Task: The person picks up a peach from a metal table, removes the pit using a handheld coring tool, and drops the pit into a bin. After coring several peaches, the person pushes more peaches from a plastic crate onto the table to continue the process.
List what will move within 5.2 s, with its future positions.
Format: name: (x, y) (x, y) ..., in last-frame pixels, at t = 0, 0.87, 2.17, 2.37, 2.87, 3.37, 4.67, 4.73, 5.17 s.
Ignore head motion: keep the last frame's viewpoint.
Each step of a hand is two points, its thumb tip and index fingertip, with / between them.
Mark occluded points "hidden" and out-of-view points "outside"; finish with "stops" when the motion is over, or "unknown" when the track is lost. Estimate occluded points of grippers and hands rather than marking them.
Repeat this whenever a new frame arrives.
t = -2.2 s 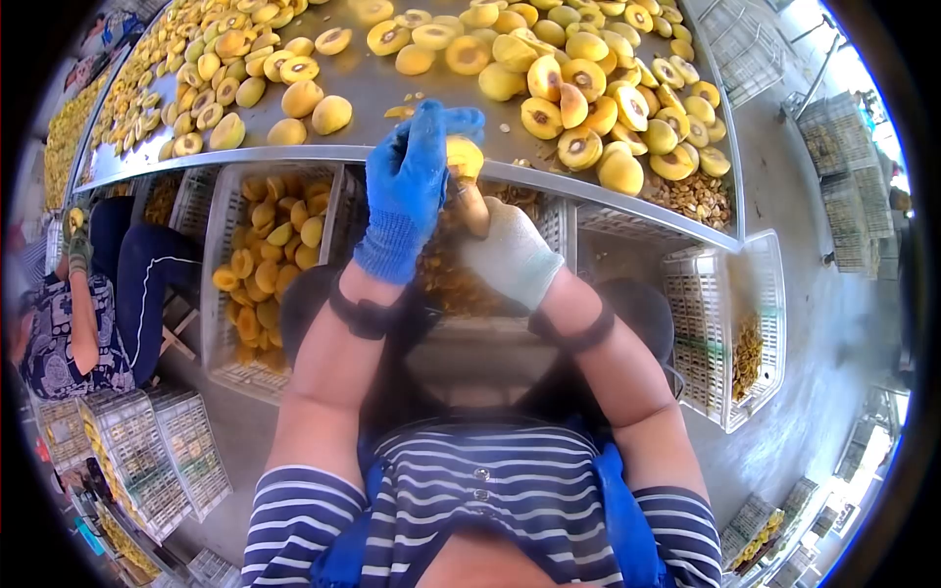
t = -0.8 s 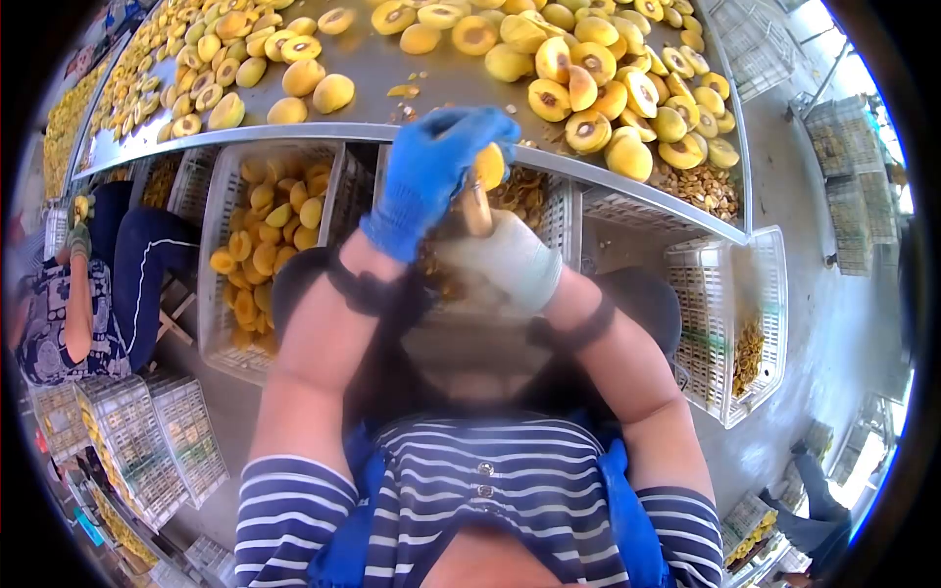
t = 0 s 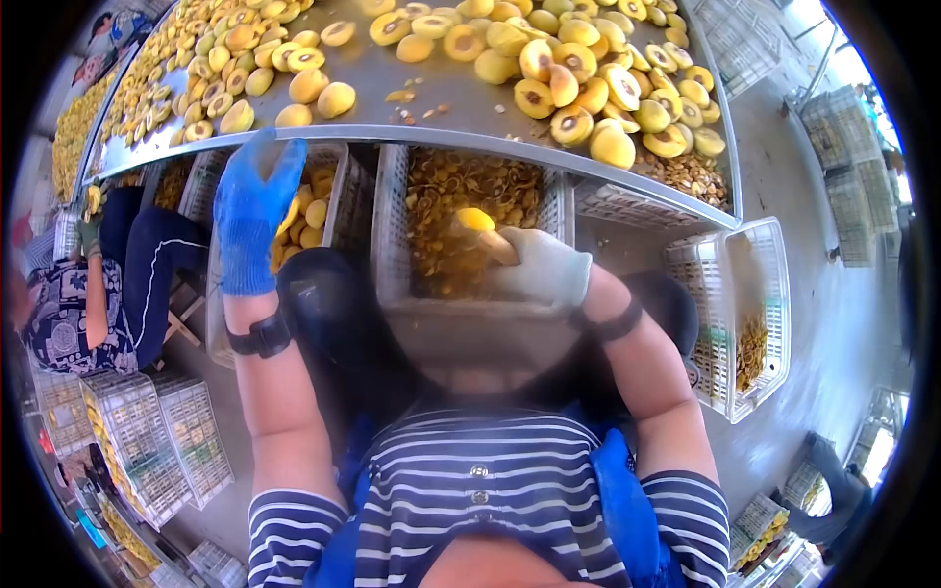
wooden-handled coring tool: (496, 244) (522, 176) (477, 205) (467, 194) (456, 154) (440, 170) (442, 173) (450, 172) (459, 171)
yellow peach half: (534, 98) (478, 123) hidden hidden hidden hidden hidden hidden hidden
yellow peach half: (337, 100) (337, 100) (337, 100) (336, 94) (379, 97) (440, 123) hidden hidden hidden
yellow peach half: (294, 118) (294, 118) (294, 118) (294, 118) (294, 118) (294, 118) (349, 85) (367, 101) (426, 135)
left hand: (315, 137)/(295, 117) (460, 109)/(477, 86) (245, 146)/(240, 140) (338, 82)/(319, 69) (384, 106)/(360, 54) (402, 79)/(440, 89) (367, 105)/(354, 49) (390, 109)/(382, 59) (399, 90)/(440, 84)
right hand: (486, 273)/(497, 255) (492, 199)/(505, 190) (470, 225)/(495, 206) (463, 216)/(488, 198) (428, 185)/(454, 174) (412, 199)/(427, 205) (444, 199)/(458, 184) (439, 199)/(454, 182) (436, 196)/(462, 184)

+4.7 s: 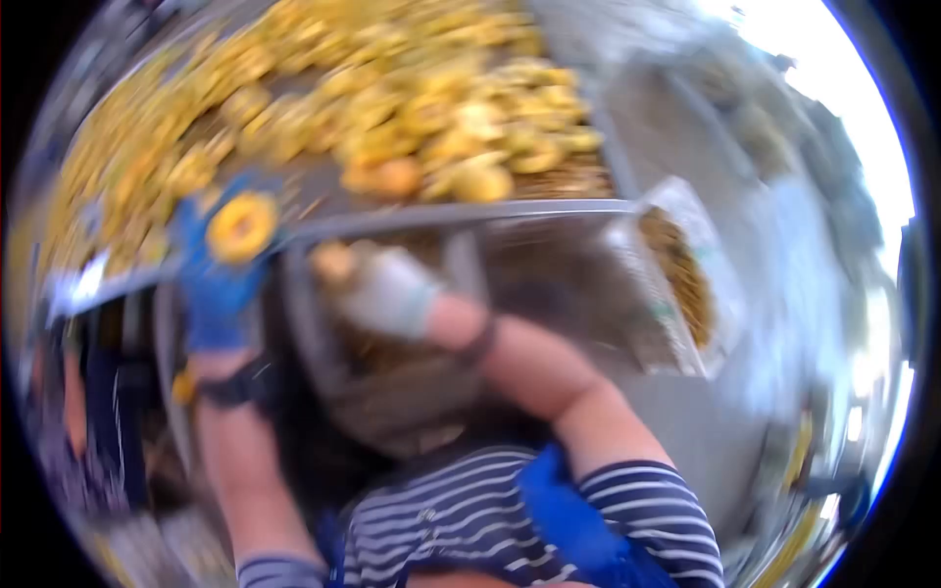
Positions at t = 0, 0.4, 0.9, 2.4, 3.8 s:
wooden-handled coring tool: (334, 265) (340, 262) (321, 289) (399, 261) (320, 280)
yellow peach half: (241, 226) (295, 242) (306, 248) hidden hidden
yellow peach half: (362, 175) (362, 175) (362, 175) (368, 150) (300, 245)
left hand: (261, 229)/(241, 186) (261, 210)/(297, 190) (296, 222)/(314, 218) (376, 163)/(367, 147) (278, 199)/(322, 200)
right hand: (330, 292)/(340, 272) (327, 291)/(348, 271) (322, 332)/(322, 326) (416, 278)/(426, 267) (314, 305)/(334, 322)

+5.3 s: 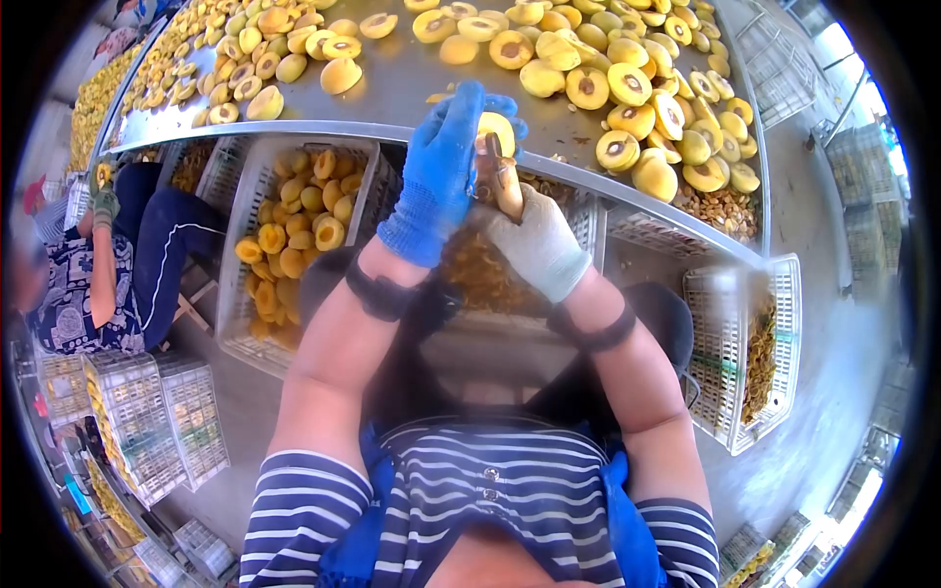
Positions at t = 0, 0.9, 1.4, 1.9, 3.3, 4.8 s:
wooden-handled coring tool: (504, 182) (534, 253) (591, 197) (512, 180) (546, 284) (529, 167)
yellow peach half: (544, 78) (544, 78) (520, 81) (495, 141) hidden hidden
yellow peach half: (617, 150) (617, 150) (617, 150) (617, 150) (617, 150) (491, 134)
left hand: (470, 86)/(507, 97) (474, 92)/(448, 57) (522, 62)/(522, 59) (488, 107)/(504, 97) (529, 129)/(511, 75) (487, 111)/(502, 79)
right hand: (472, 211)/(489, 209) (561, 268)/(572, 257) (574, 218)/(598, 211) (486, 205)/(507, 199) (579, 293)/(582, 288) (499, 191)/(525, 174)

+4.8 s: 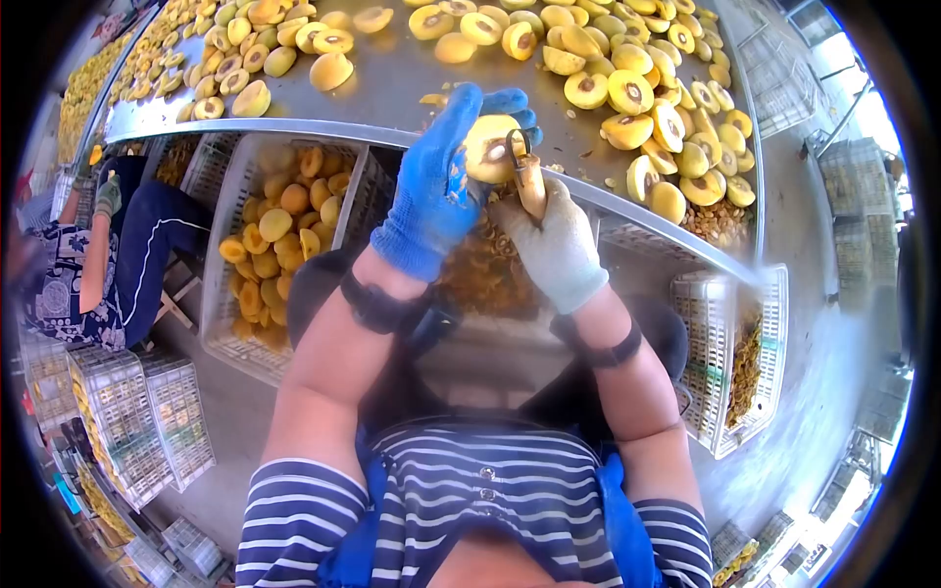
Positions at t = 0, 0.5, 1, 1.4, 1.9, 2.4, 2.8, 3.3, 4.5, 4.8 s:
wooden-handled coring tool: (528, 179) (507, 215) (504, 268) (562, 296) (573, 217) (506, 208) (497, 227) (493, 240) (642, 203) (530, 202)
yellow peach half: (493, 147) (508, 163) (427, 178) hidden hidden hidden hidden hidden hidden hidden
yellow peach half: (641, 178) (641, 178) (641, 178) (661, 180) (590, 200) (471, 176) (490, 188) (509, 201) hidden hidden
yellow peach half: (629, 91) (629, 91) (629, 91) (629, 91) (629, 91) (629, 91) (629, 91) (629, 91) (578, 161) (503, 163)
left hand: (492, 124)/(507, 88) (488, 107)/(521, 122) (394, 148)/(451, 129) (645, 184)/(640, 140) (584, 155)/(599, 144) (465, 127)/(499, 116) (483, 116)/(517, 146) (508, 131)/(539, 160) (547, 157)/(604, 137) (525, 141)/(517, 82)
right hand: (496, 204)/(523, 185) (486, 234)/(501, 223) (505, 310)/(510, 296) (591, 307)/(587, 305) (552, 241)/(571, 222) (493, 230)/(521, 212) (484, 248)/(498, 227) (471, 275)/(481, 282) (610, 220)/(619, 201) (505, 227)/(524, 200)

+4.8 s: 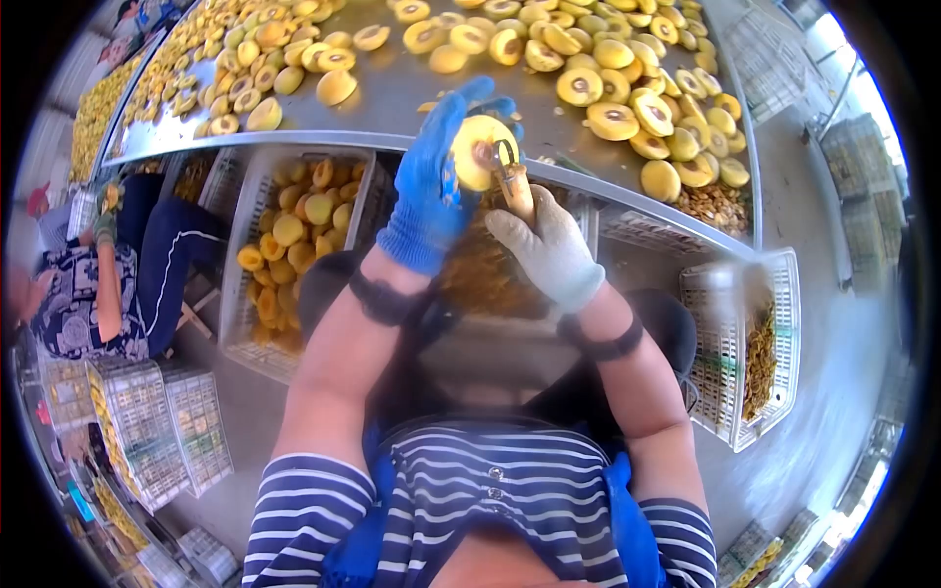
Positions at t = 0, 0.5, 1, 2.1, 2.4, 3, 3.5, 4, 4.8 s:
wooden-handled coring tool: (515, 188) (489, 212) (493, 228) (649, 206) (630, 173) (518, 181) (497, 214) (527, 271) (619, 173)
yellow peach half: (482, 151) (467, 171) (499, 194) hidden hidden hidden hidden hidden hidden
yellow peach half: (612, 121) (612, 121) (612, 121) (607, 127) (575, 171) (499, 146) (513, 175) (316, 218) hidden
yellow peach half: (579, 87) (579, 87) (579, 87) (579, 87) (579, 87) (579, 87) (579, 87) (579, 87) (586, 155)
left hand: (495, 127)/(489, 80) (470, 123)/(502, 135) (508, 140)/(531, 165) (608, 146)/(618, 116) (556, 192)/(566, 127) (490, 127)/(491, 98) (500, 122)/(521, 123) (330, 152)/(317, 124) (594, 176)/(600, 106)
right hand: (492, 211)/(511, 188) (471, 236)/(496, 224) (487, 255)/(495, 270) (623, 218)/(632, 214) (586, 193)/(584, 175) (499, 202)/(519, 195) (475, 253)/(484, 256) (544, 274)/(553, 274) (589, 178)/(587, 184)

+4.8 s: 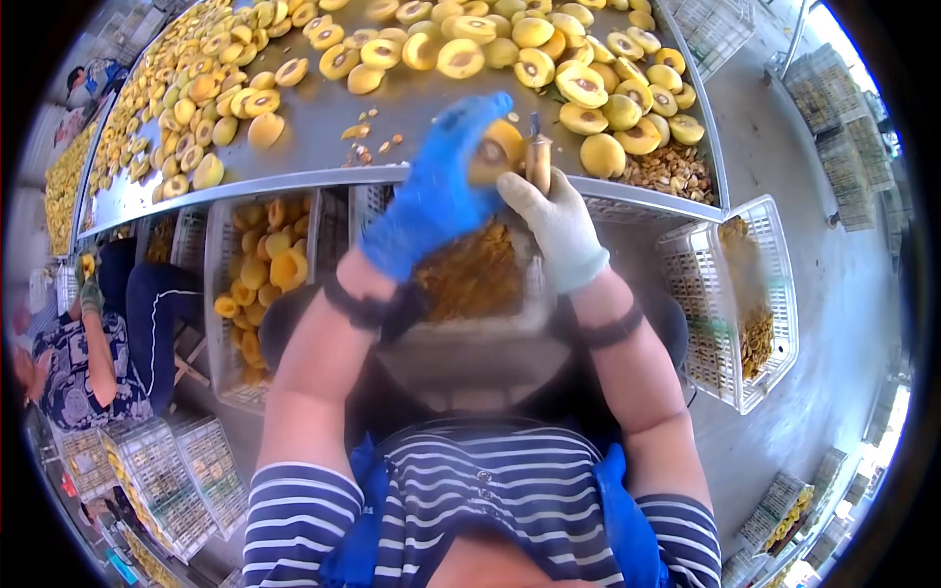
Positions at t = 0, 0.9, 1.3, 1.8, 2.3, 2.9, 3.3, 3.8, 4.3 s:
wooden-handled coring tool: (538, 162) (428, 210) (410, 238) (438, 272) (464, 296) (451, 304) (447, 293) (551, 191) (666, 80)
yellow peach half: (497, 151) (395, 176) (403, 195) (285, 227) hidden hidden hidden hidden hidden
left hand: (511, 171)/(501, 96) (354, 147)/(393, 136) (379, 146)/(414, 148) (261, 219)/(267, 178) (294, 238)/(276, 222) (277, 357)/(268, 340) (254, 232)/(226, 220) (273, 358)/(256, 344) (217, 218)/(208, 196)
right hand: (502, 176)/(508, 180) (416, 234)/(433, 226) (395, 279)/(405, 280) (457, 307)/(460, 288) (460, 317)/(459, 290) (449, 326)/(458, 300) (442, 315)/(456, 289) (428, 315)/(420, 295) (649, 101)/(666, 85)

